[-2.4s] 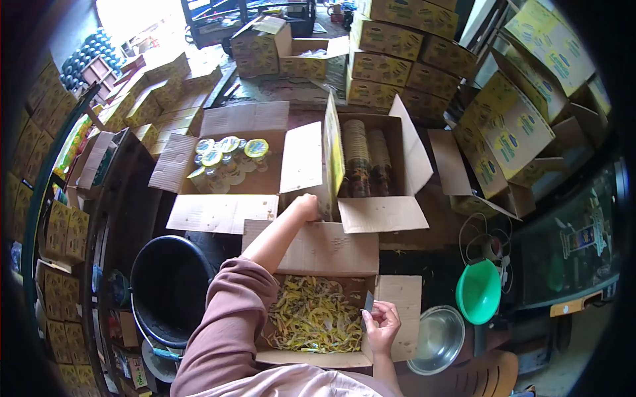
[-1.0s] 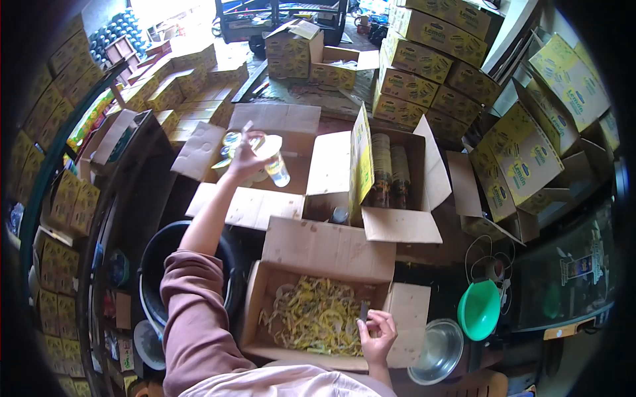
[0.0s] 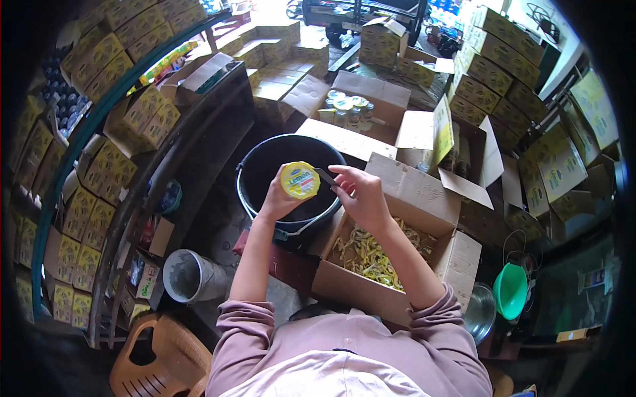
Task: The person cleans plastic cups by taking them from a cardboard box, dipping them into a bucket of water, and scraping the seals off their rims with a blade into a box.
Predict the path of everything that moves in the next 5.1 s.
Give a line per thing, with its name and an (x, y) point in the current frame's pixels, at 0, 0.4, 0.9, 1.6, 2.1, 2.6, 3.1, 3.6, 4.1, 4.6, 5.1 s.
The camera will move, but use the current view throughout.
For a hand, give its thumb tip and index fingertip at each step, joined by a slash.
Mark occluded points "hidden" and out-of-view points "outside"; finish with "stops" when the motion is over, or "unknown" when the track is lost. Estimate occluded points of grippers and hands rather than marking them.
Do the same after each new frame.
clear plastic cup with yellow seal: (299, 181) (295, 181) (296, 183) (296, 182) (301, 188) (300, 189) (302, 190) (302, 190) (300, 194) (270, 194) (274, 160)
flat metal blade: (327, 178) (302, 175) (298, 175) (306, 186) (302, 186) (302, 188) (307, 190) (311, 189) (387, 223) (413, 275) (422, 278)
left hand: (315, 196)/(302, 170) (312, 188)/(293, 167) (309, 189)/(293, 168) (310, 192)/(292, 168) (312, 202)/(303, 176) (312, 202)/(303, 176) (313, 203)/(305, 177) (313, 204)/(305, 178) (307, 200)/(299, 180) (292, 194)/(299, 180) (296, 170)/(297, 165)
right hand: (338, 188)/(332, 171) (312, 182)/(304, 170) (309, 182)/(298, 171) (321, 194)/(310, 188) (321, 190)/(305, 187) (319, 195)/(300, 192) (322, 196)/(310, 193) (323, 194)/(313, 193) (396, 231)/(387, 222) (413, 282)/(411, 272) (423, 285)/(421, 277)

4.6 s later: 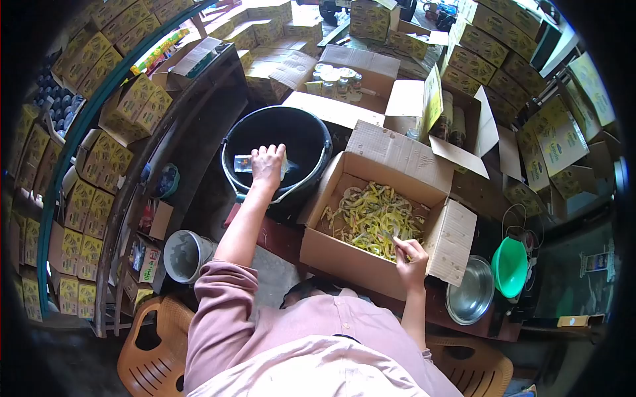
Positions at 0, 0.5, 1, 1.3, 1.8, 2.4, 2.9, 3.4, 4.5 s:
clear plastic cup with yellow seal: (252, 164) (253, 129) (273, 154) (267, 160) (247, 152) (273, 155) (265, 159) (267, 152) (273, 161)
flat metal blade: (399, 242) (409, 246) (488, 256) (471, 285) (465, 287) (478, 297) (458, 302) (468, 304) (498, 282)
left hand: (274, 163)/(280, 148) (275, 138)/(277, 133) (268, 171)/(267, 151) (265, 177)/(263, 159) (257, 167)/(269, 133) (268, 169)/(259, 155) (260, 172)/(253, 158) (263, 164)/(254, 145) (273, 178)/(270, 157)
right hand: (399, 249)/(397, 239) (409, 253)/(406, 243) (481, 263)/(491, 258) (466, 289)/(474, 283) (464, 292)/(471, 285) (477, 303)/(484, 294) (455, 300)/(460, 295) (469, 304)/(483, 288) (502, 281)/(510, 280)

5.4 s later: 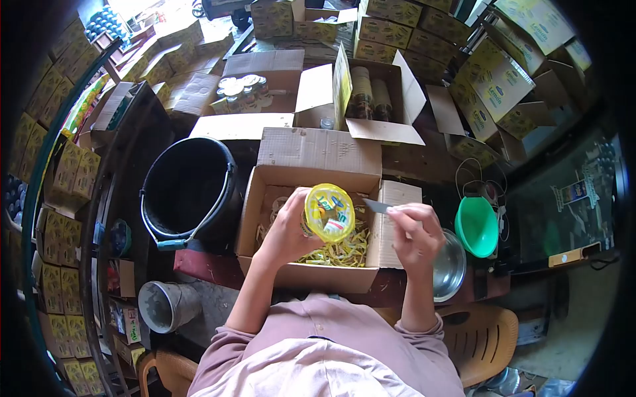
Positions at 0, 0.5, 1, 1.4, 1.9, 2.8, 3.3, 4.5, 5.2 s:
clear plastic cup with yellow seal: (327, 213) (328, 223) (324, 223) (303, 221) (306, 220) (304, 223) (304, 204) (306, 219) (295, 232)
flat metal blade: (378, 206) (350, 217) (346, 220) (325, 225) (339, 212) (336, 204) (322, 199) (345, 190) (315, 207)
left hand: (328, 234)/(320, 193) (326, 247)/(316, 202) (320, 249)/(311, 199) (305, 249)/(292, 205) (305, 248)/(301, 208) (292, 246)/(317, 212) (319, 230)/(300, 182) (307, 253)/(318, 218) (268, 255)/(313, 250)
right hand: (396, 219)/(394, 213) (371, 226)/(367, 217) (366, 229)/(369, 206) (345, 229)/(344, 205) (352, 223)/(348, 192) (344, 208)/(339, 180) (339, 204)/(332, 176) (329, 214)/(322, 188) (323, 216)/(318, 193)

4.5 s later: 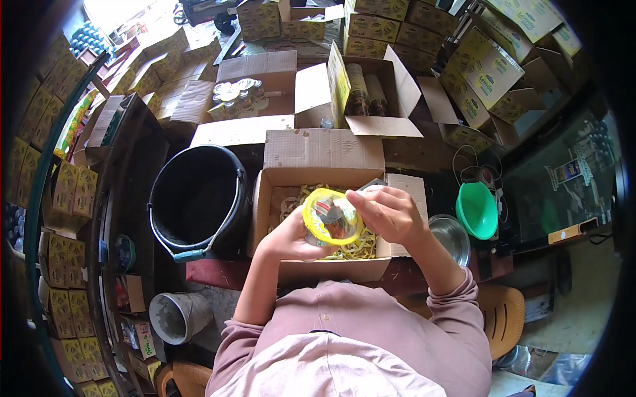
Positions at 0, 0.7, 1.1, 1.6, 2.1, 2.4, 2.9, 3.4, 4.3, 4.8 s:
clear plastic cup with yellow seal: (330, 218) (323, 231) (328, 229) (333, 201) (345, 216) (345, 239) (332, 213) (328, 198) (312, 192) (317, 203)
flat metal blade: (368, 189) (342, 207) (362, 185) (351, 192) (361, 190) (352, 205) (363, 195) (341, 207) (334, 195) (359, 192)
left hand: (334, 250)/(340, 216) (301, 256)/(340, 246) (309, 239)/(359, 230) (350, 216)/(322, 180) (352, 244)/(342, 195) (345, 272)/(363, 235) (336, 243)/(344, 198) (321, 214)/(321, 179) (306, 202)/(304, 173) (313, 226)/(312, 183)
right hand: (352, 212)/(349, 189) (347, 214)/(346, 194) (356, 210)/(350, 200) (362, 195)/(358, 171) (363, 197)/(366, 172) (357, 209)/(359, 187) (383, 186)/(381, 171) (351, 206)/(347, 201) (347, 205)/(344, 199) (383, 198)/(379, 192)

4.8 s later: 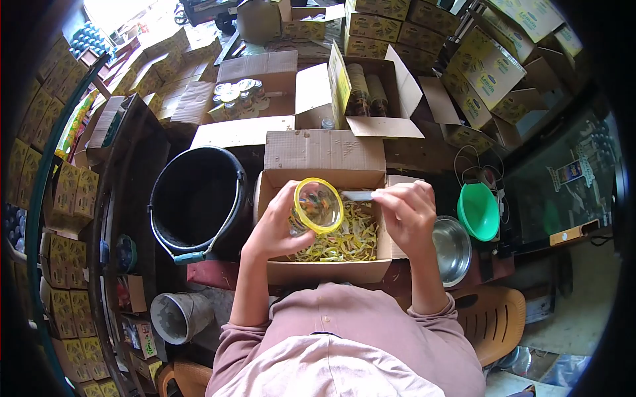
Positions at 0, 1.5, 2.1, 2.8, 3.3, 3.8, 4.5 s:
clear plastic cup with yellow seal: (316, 206) (326, 226) (334, 230) (329, 229) (322, 207) (319, 208) (322, 212)
flat metal blade: (359, 196) (342, 218) (343, 218) (365, 201) (381, 196) (356, 201) (351, 193)
left hand: (312, 230)/(311, 187) (335, 255)/(330, 199) (342, 259)/(341, 202) (339, 264)/(339, 209) (333, 243)/(318, 185) (342, 226)/(309, 185) (335, 227)/(307, 189)
right hand: (382, 201)/(379, 196) (364, 223)/(360, 217) (361, 221)/(357, 215) (380, 204)/(382, 201) (384, 205)/(387, 199) (358, 212)/(364, 204) (356, 210)/(358, 199)

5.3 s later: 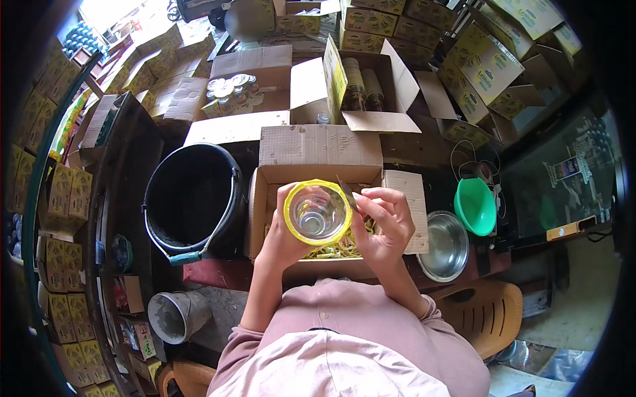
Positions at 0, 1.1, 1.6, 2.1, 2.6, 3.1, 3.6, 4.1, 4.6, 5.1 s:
clear plastic cup with yellow seal: (317, 213) (326, 221) (327, 225) (324, 225) (323, 225) (328, 226) (327, 227) (330, 233) (330, 236) (329, 212)
flat metal blade: (348, 195) (359, 197) (360, 201) (361, 217) (363, 224) (365, 214) (364, 209) (362, 209) (357, 209) (365, 195)
left hand: (333, 230)/(306, 185) (341, 243)/(324, 193) (340, 250)/(328, 199) (341, 254)/(330, 199) (344, 264)/(327, 197) (344, 255)/(331, 199) (343, 254)/(331, 200) (342, 259)/(338, 211) (337, 267)/(343, 211) (327, 236)/(327, 186)
right hand: (353, 211)/(355, 197) (361, 212)/(365, 202) (362, 215)/(367, 207) (360, 227)/(369, 221) (359, 231)/(370, 225) (360, 229)/(370, 222) (362, 224)/(371, 217) (362, 225)/(370, 217) (359, 221)/(363, 212) (362, 211)/(372, 203)

